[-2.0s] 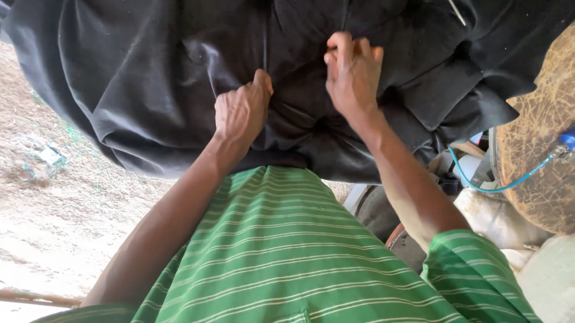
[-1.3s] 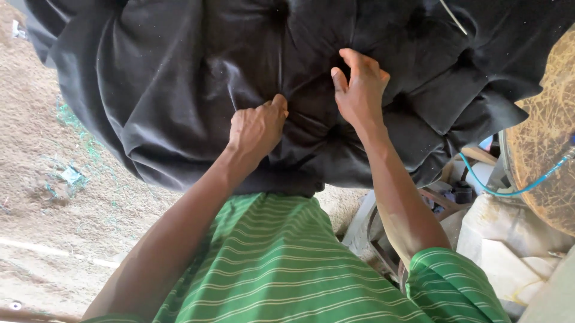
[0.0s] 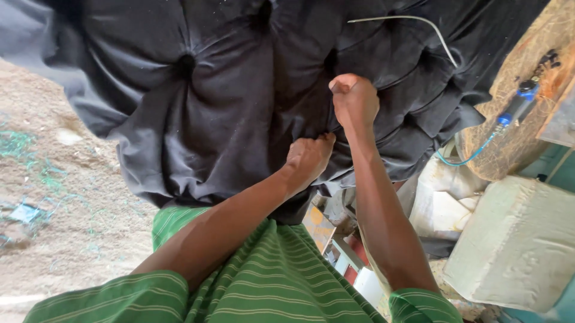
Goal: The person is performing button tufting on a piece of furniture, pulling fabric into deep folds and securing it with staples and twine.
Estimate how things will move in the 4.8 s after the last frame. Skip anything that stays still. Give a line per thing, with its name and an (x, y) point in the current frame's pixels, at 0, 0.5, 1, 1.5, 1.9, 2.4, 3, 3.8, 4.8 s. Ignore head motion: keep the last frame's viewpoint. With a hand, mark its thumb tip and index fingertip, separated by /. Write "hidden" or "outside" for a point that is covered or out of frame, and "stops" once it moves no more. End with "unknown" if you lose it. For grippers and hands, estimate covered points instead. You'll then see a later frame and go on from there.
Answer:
black velvet upholstery fabric: (265, 94) (262, 97) (262, 99) (265, 102) (273, 108) (298, 125) (300, 133) (302, 133) (299, 130)
left hand: (323, 147)/(328, 145) (327, 140)/(329, 141) (327, 144)/(328, 146) (323, 151)/(328, 148) (328, 163)/(329, 147) (334, 146)/(328, 141) (329, 144)/(329, 144) (333, 148)/(331, 145) (330, 148)/(329, 140)
right hand: (337, 85)/(331, 83) (333, 79)/(332, 78) (335, 69)/(343, 76) (338, 128)/(351, 123) (355, 151)/(356, 148) (338, 176)/(340, 159) (333, 189)/(333, 186) (353, 196)/(339, 188) (370, 116)/(373, 119)

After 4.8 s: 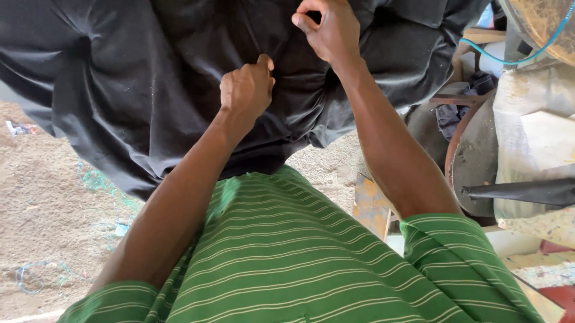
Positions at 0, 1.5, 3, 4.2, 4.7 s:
black velvet upholstery fabric: (216, 67) (227, 72) (222, 72) (224, 73) (230, 66)
left hand: (272, 79)/(267, 70) (253, 158)/(255, 125) (133, 146)/(99, 147) (231, 138)/(229, 136) (227, 162)/(225, 153)
right hand: (295, 17)/(300, 20) (264, 73)/(303, 7) (264, 75)/(303, 8) (267, 77)/(305, 9) (269, 77)/(306, 9)

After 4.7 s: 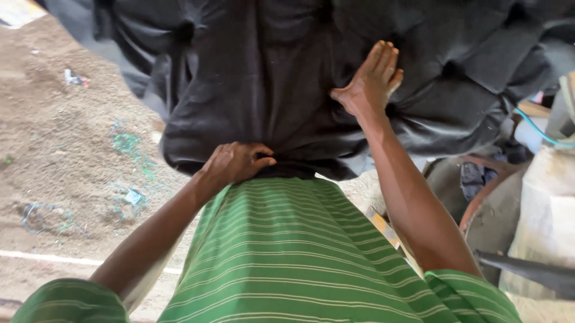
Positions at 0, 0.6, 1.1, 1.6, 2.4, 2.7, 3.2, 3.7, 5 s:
black velvet upholstery fabric: (301, 76) (312, 92) (316, 115) (322, 116) (318, 77) (318, 78) (316, 78) (304, 56) (304, 62)
left hand: (274, 161)/(271, 153) (208, 163)/(202, 157) (298, 198)/(305, 167) (301, 184)/(290, 183) (339, 136)/(341, 78) (335, 144)/(339, 92) (317, 143)/(339, 96) (316, 126)/(336, 92) (317, 123)/(334, 93)
right hand: (329, 94)/(384, 45) (331, 94)/(384, 45) (329, 95)/(382, 48) (331, 98)/(383, 50) (336, 93)/(386, 44) (378, 147)/(387, 129) (393, 81)/(395, 62) (341, 85)/(358, 50) (333, 88)/(331, 61)

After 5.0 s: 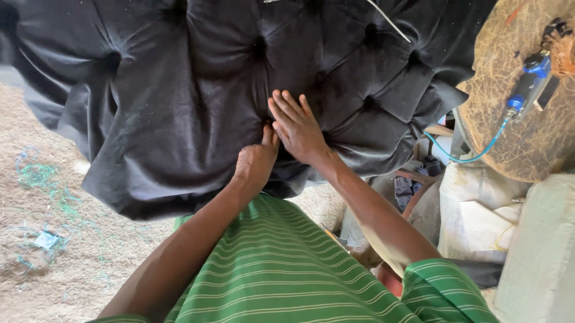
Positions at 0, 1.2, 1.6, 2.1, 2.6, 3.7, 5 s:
black velvet upholstery fabric: (243, 99) (242, 101) (243, 102) (244, 107) (247, 109) (246, 110) (245, 116)
right hand: (271, 123)/(268, 99) (262, 67)/(274, 81) (261, 67)/(259, 70) (261, 103)/(265, 108) (267, 101)/(269, 100) (274, 99)/(272, 95) (260, 64)/(271, 74)

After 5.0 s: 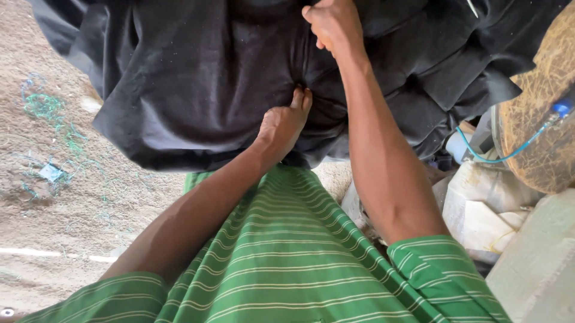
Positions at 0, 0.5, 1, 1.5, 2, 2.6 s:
black velvet upholstery fabric: (279, 72) (281, 77) (283, 88) (292, 79) (283, 91) (276, 102)
left hand: (290, 121)/(305, 89) (291, 120)/(306, 93) (297, 143)/(310, 94) (302, 111)/(307, 99) (307, 62)/(310, 59) (295, 70)/(299, 81)
right hand: (308, 12)/(321, 26) (305, 70)/(305, 70) (321, 100)/(310, 92) (316, 111)/(306, 92) (311, 111)/(303, 93) (309, 116)/(305, 94)

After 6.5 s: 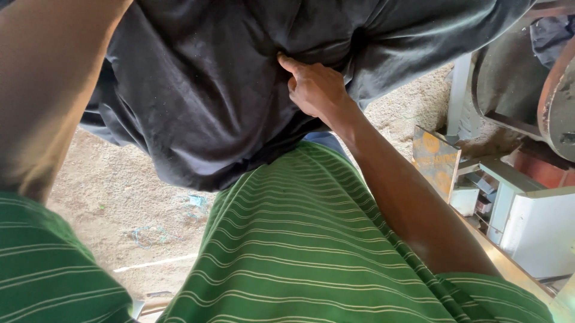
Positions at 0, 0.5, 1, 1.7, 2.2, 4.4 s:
black velvet upholstery fabric: (256, 76) (248, 77) (246, 80) (237, 71) (233, 69) (242, 50)
right hand: (296, 80)/(282, 54) (293, 79)/(279, 54) (289, 82)/(275, 58) (302, 75)/(287, 66) outside outside

